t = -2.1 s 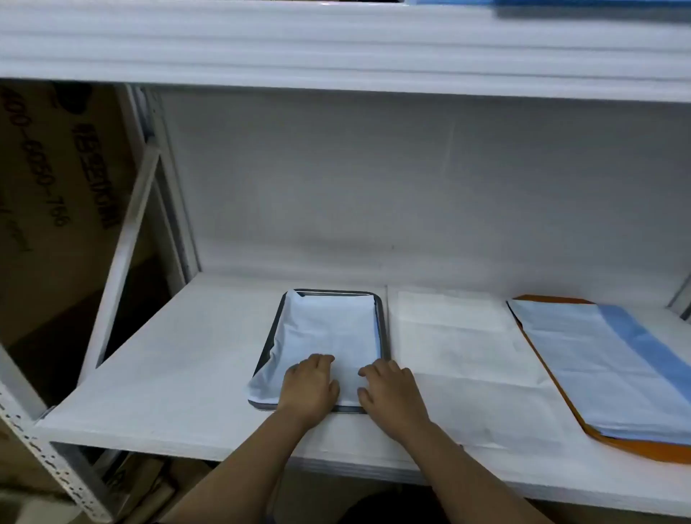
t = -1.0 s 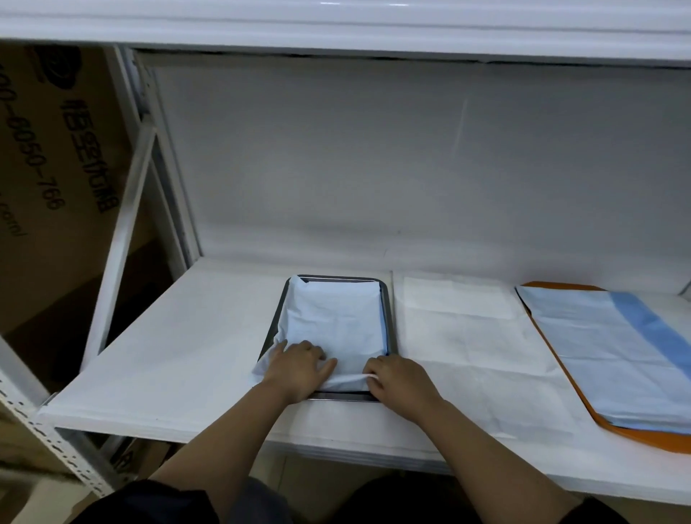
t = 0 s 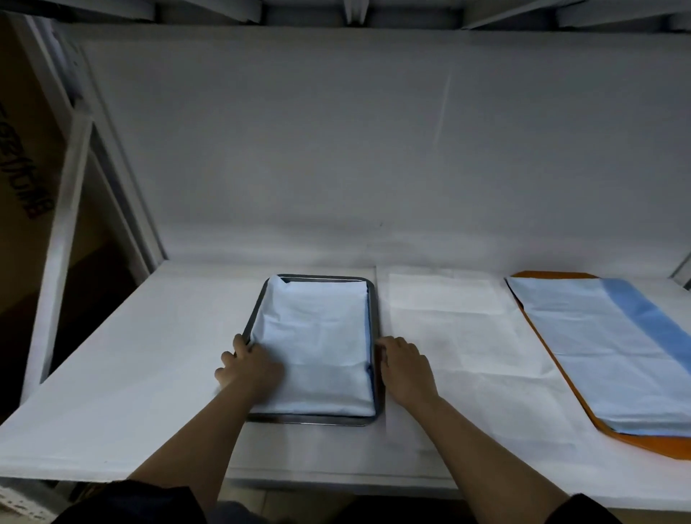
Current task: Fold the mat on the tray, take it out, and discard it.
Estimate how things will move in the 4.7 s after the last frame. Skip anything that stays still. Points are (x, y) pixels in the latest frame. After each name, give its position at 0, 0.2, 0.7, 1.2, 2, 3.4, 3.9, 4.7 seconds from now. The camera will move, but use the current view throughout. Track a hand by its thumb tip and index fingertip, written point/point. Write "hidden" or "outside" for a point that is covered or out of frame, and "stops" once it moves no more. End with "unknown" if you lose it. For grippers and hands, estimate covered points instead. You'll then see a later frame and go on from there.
left hand: (268, 359)/(257, 347) (270, 353)/(257, 339) (279, 352)/(255, 339) (279, 351)/(256, 339) (277, 355)/(270, 336) (272, 331)/(259, 341) (260, 335)/(254, 329) (246, 382)/(249, 360)
right hand: (386, 350)/(379, 337) (384, 349)/(382, 335) (381, 368)/(387, 341) (383, 360)/(387, 339) (385, 351)/(387, 343) (368, 337)/(373, 324) (378, 347)/(390, 364) (358, 379)/(363, 388)

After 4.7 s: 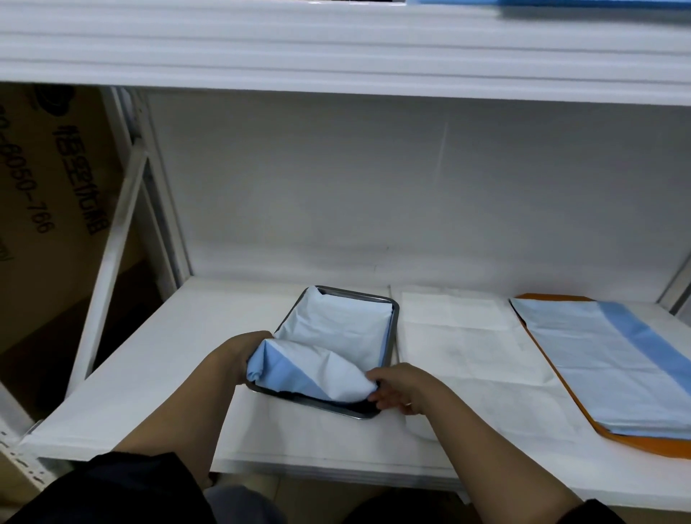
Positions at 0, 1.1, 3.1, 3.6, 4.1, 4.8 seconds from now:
light blue mat with darker blue border: (327, 348) (319, 365) (327, 364) (323, 357) (329, 369) (338, 373)
left hand: (269, 378)/(272, 359) (257, 371)/(253, 376) (354, 345)/(353, 351) (365, 327)/(356, 339) (356, 334)/(363, 327) (374, 365)/(370, 326)
right hand: (367, 377)/(371, 387) (362, 378)/(365, 380) (378, 344)/(364, 356) (352, 342)/(345, 352) (356, 334)/(351, 310) (381, 326)/(356, 297)

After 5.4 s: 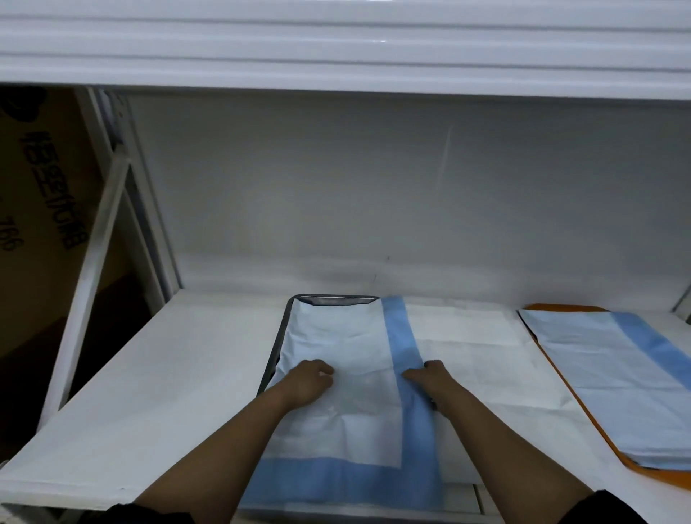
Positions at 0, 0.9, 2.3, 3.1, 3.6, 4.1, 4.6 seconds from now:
light blue mat with darker blue border: (348, 400) (346, 397) (346, 338) (352, 339) (349, 339) (345, 337) (325, 334)
left hand: (328, 377)/(331, 369) (323, 404)/(325, 377) (287, 357)/(280, 324) (300, 364)/(297, 339) (335, 390)/(333, 360) (381, 383)/(371, 338) (358, 317)/(352, 311)
right hand: (399, 373)/(417, 373) (404, 375)/(391, 370) (411, 331)/(414, 344) (401, 348)/(403, 353) (413, 351)/(410, 354) (398, 341)/(399, 344) (365, 325)/(354, 336)

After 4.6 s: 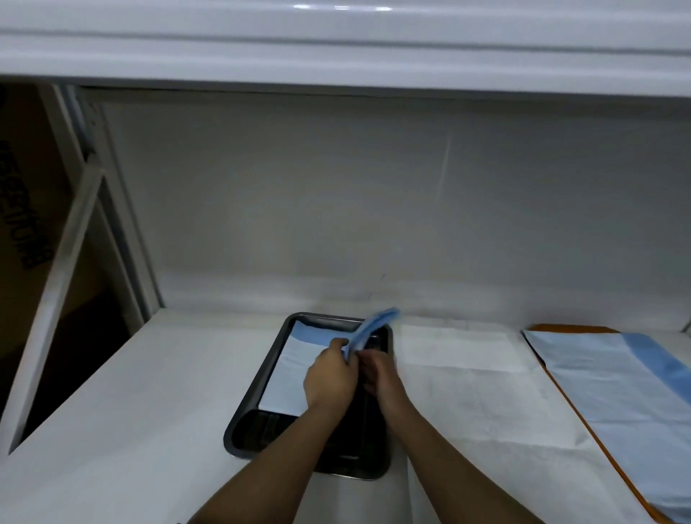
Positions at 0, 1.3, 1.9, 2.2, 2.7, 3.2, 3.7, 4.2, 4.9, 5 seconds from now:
light blue mat with darker blue border: (313, 365) (300, 377) (308, 382) (308, 379) (309, 380) (310, 381) (310, 383) (310, 381) (318, 388) (317, 396)
left hand: (350, 345)/(344, 338) (296, 413)/(284, 377) (303, 400)/(294, 378) (322, 408)/(309, 368) (324, 413)/(310, 373) (323, 438)/(318, 389) (319, 443)/(318, 391) (298, 428)/(315, 389) (313, 410)/(323, 405) (305, 435)/(319, 405)
right hand: (358, 355)/(345, 366) (336, 395)/(348, 380) (341, 395)/(355, 374) (322, 394)/(323, 364) (322, 399)/(314, 371) (334, 437)/(328, 391) (350, 418)/(331, 393) (368, 450)/(350, 423) (360, 416)/(356, 412) (361, 422)/(366, 432)

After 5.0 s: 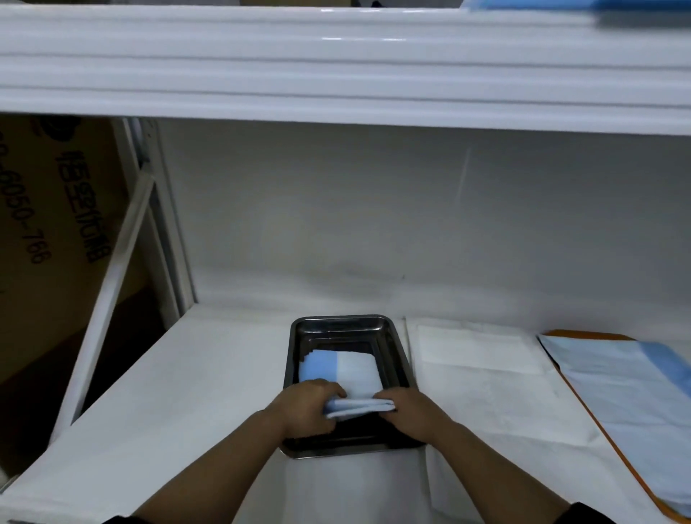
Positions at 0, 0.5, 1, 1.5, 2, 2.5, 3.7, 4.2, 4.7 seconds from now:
light blue mat with darker blue border: (343, 384) (352, 384) (342, 403) (340, 391) (340, 381) (342, 383) (337, 382) (356, 347) (459, 338)
left hand: (333, 417)/(344, 391) (315, 408)/(316, 384) (298, 433)/(323, 394) (310, 410)/(318, 397) (309, 382)/(308, 347) (351, 390)/(344, 356) (354, 418)/(351, 367) (348, 356)/(354, 328) (432, 350)/(443, 333)
right hand: (383, 409)/(388, 419) (386, 378)/(390, 364) (381, 432)/(365, 392) (367, 409)/(368, 407) (371, 382)/(373, 343) (363, 389)/(364, 358) (365, 378)/(376, 377) (373, 335)/(387, 316) (459, 354)/(485, 302)

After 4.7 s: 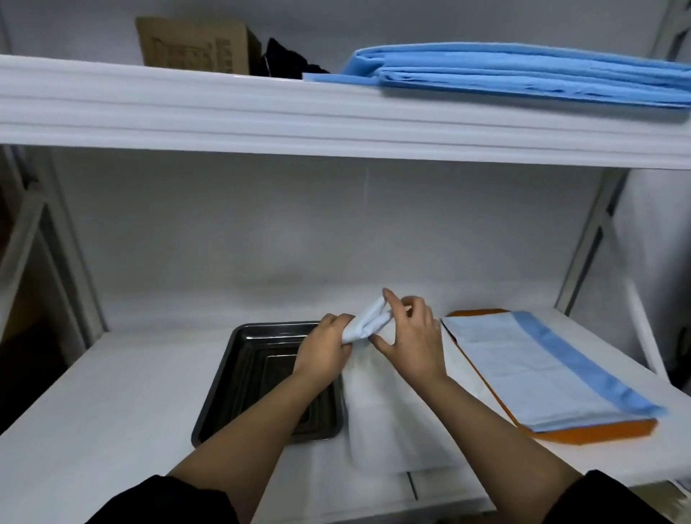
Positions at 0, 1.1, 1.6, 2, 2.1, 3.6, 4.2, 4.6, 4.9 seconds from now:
light blue mat with darker blue border: (368, 323) (495, 523) outside outside outside outside outside outside outside
left hand: (347, 336)/(356, 321) (488, 501)/(464, 465) outside unknown
right hand: (369, 337)/(385, 291) (498, 501)/(515, 489) outside outside outside outside outside outside outside

